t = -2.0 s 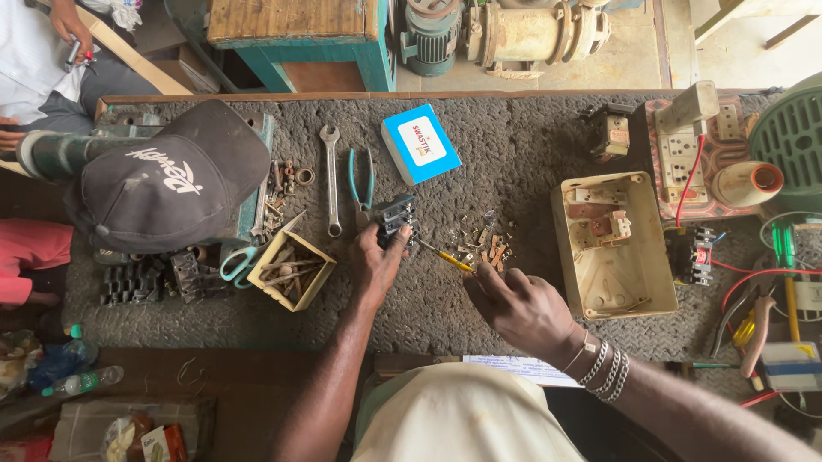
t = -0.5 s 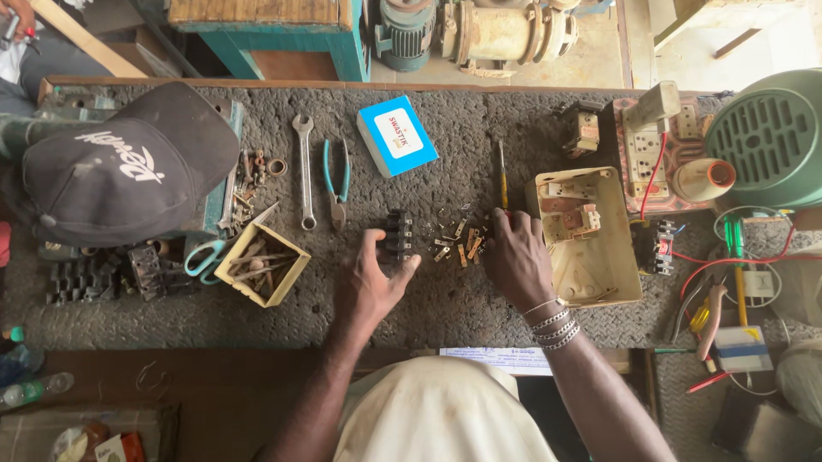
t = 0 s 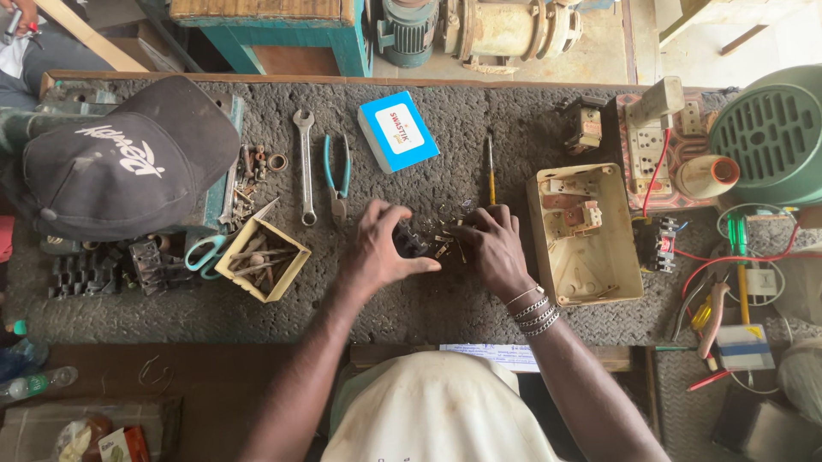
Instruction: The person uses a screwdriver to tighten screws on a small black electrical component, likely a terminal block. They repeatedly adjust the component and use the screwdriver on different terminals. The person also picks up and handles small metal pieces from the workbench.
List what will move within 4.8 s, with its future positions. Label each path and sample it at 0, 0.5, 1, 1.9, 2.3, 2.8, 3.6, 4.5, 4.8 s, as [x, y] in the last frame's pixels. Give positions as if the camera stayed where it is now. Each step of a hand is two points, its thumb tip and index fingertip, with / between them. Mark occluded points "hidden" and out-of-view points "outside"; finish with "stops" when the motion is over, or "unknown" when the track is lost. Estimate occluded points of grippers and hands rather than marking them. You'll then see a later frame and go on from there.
black terminal block: [410, 240] [418, 252] [404, 248] [405, 217] [409, 226] [413, 235] stops
small metal contact strip: hidden [441, 243] [416, 262] [393, 266] [403, 255] [401, 256] [400, 261] [390, 256] [393, 252]
left hand: [430, 274]/[408, 215] [414, 265]/[401, 233] [403, 267]/[406, 257] [390, 268]/[390, 260] [401, 252]/[390, 244] [397, 258]/[374, 245] [400, 262]/[373, 232] [386, 257]/[382, 251] [393, 252]/[387, 245]
right hand: [464, 248]/[450, 228] [456, 250]/[446, 240] [425, 274]/[423, 228] [415, 250]/[390, 183] [426, 256]/[397, 191] [425, 261]/[402, 205] [429, 265]/[405, 207] stops

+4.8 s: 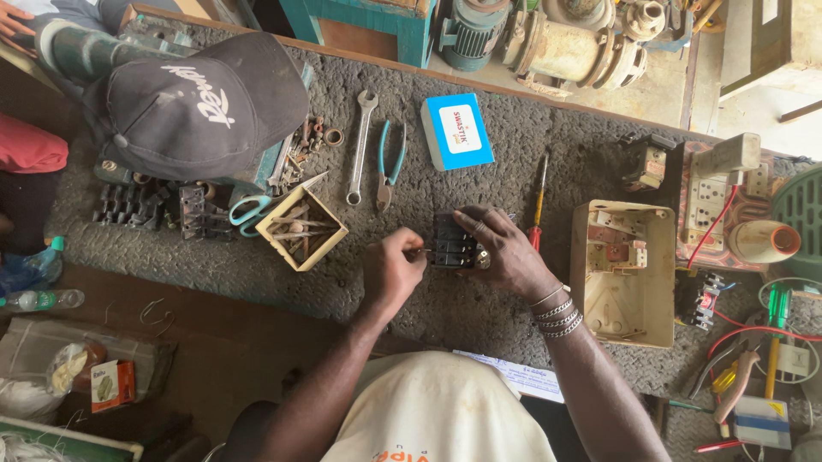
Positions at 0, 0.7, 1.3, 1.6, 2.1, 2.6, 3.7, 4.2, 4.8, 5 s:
black terminal block: [453, 241] [452, 243] [450, 239] [448, 240] [446, 235] [439, 229] stops
left hand: [423, 250]/[419, 242] [429, 255]/[407, 243] [436, 264]/[412, 241] [435, 266]/[410, 243] [431, 262]/[407, 243] [429, 256]/[405, 243] [439, 257]/[420, 245] [424, 257]/[409, 244] stops
right hand: [462, 273]/[454, 211] [461, 277]/[455, 211] [457, 271]/[452, 208] [456, 273]/[450, 211] [469, 255]/[474, 200] [484, 269]/[491, 263] [445, 256]/[439, 245] stops

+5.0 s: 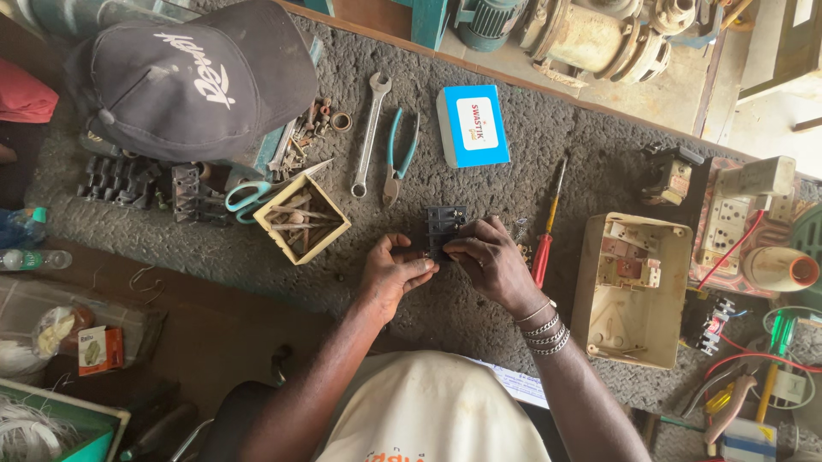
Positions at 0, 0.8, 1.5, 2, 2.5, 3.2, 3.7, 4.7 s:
red and yellow screwdriver: [550, 222] [550, 222] [556, 216] [597, 181] [478, 253] [476, 254] [471, 256] [454, 262]
right hand: [454, 258]/[449, 248] [441, 264]/[432, 247] [540, 263]/[571, 228] [600, 169]/[652, 139] [489, 246]/[536, 225] [485, 249]/[539, 232] [481, 251]/[535, 233] [460, 269]/[492, 232]

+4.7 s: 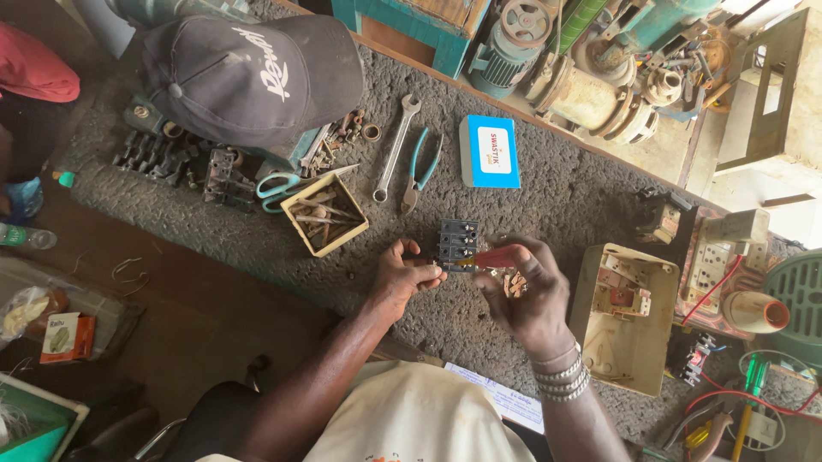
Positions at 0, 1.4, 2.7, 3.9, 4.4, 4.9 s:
black terminal block: [457, 245] [455, 244] [448, 250] stops
red and yellow screwdriver: [475, 261] [477, 259] [558, 320] [518, 279] [509, 272] [508, 275]
left hand: [439, 266]/[419, 245] [439, 266]/[419, 248] [432, 275]/[421, 257] [417, 251]/[411, 246] [429, 256]/[409, 234] [429, 256]/[405, 236]
right hand: [474, 273]/[514, 236] [478, 258]/[515, 228] [507, 278]/[512, 276] [457, 291]/[455, 214] [446, 280]/[452, 210] [445, 280]/[450, 212]

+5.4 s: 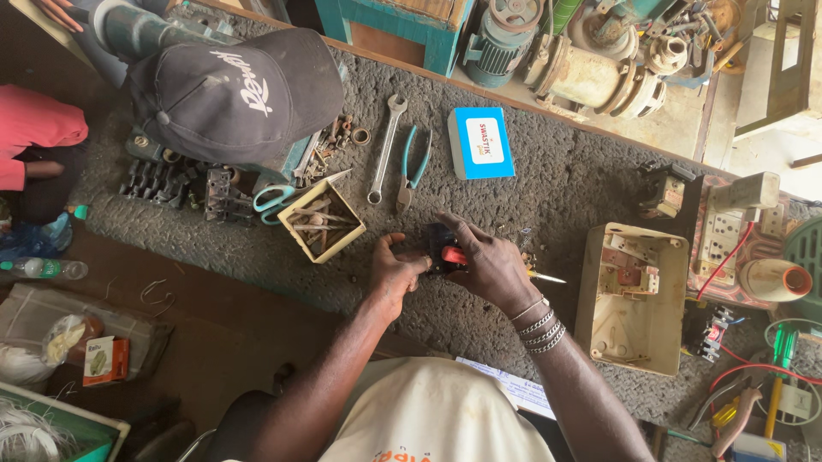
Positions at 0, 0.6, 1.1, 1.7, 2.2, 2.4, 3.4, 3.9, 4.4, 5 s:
red and yellow screwdriver: [505, 267] [529, 251] [512, 245] [488, 258] [484, 239] [494, 221] [470, 231] [471, 232] [469, 233] [452, 242]
right hand: [445, 279]/[443, 211] [508, 232]/[518, 238] [493, 231]/[502, 234] [440, 256]/[438, 241] [461, 239]/[455, 213] [491, 220]/[491, 175] [483, 225]/[514, 198] [484, 225]/[514, 198] [480, 228]/[511, 199] [450, 250]/[477, 207]

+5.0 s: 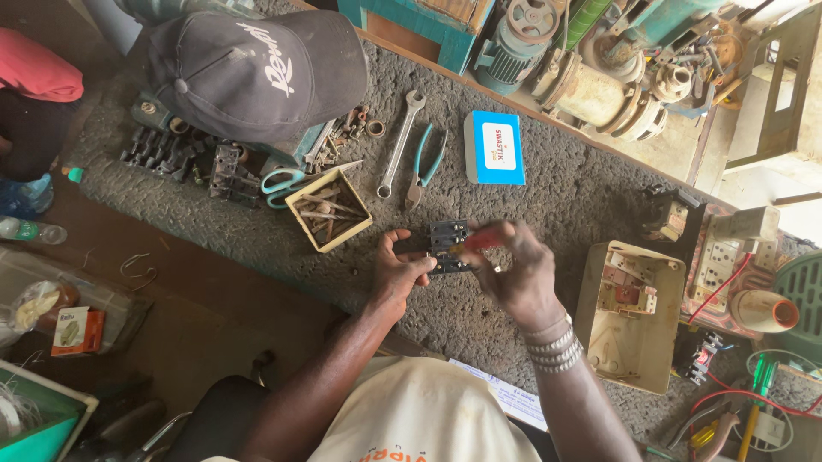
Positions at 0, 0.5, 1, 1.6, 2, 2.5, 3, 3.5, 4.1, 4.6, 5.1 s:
red and yellow screwdriver: [466, 245] [463, 243] [460, 251] [460, 251] [461, 250] [472, 252] [478, 267] [473, 267] [483, 255] [479, 255] [477, 249]
left hand: [432, 260]/[410, 234] [435, 260]/[409, 231] [434, 260]/[408, 231] [434, 260]/[408, 230] [434, 261]/[410, 232] [440, 269]/[411, 233] [444, 264]/[412, 232] [447, 259]/[432, 238] stops
right hand: [460, 253]/[499, 213] [470, 241]/[483, 218] [463, 259]/[503, 234] [465, 258]/[501, 228] [470, 259]/[483, 240] [471, 250]/[506, 226] [487, 269]/[501, 263] [486, 281]/[503, 264] [495, 254]/[534, 221] [492, 267]/[517, 235] [486, 253]/[496, 236]

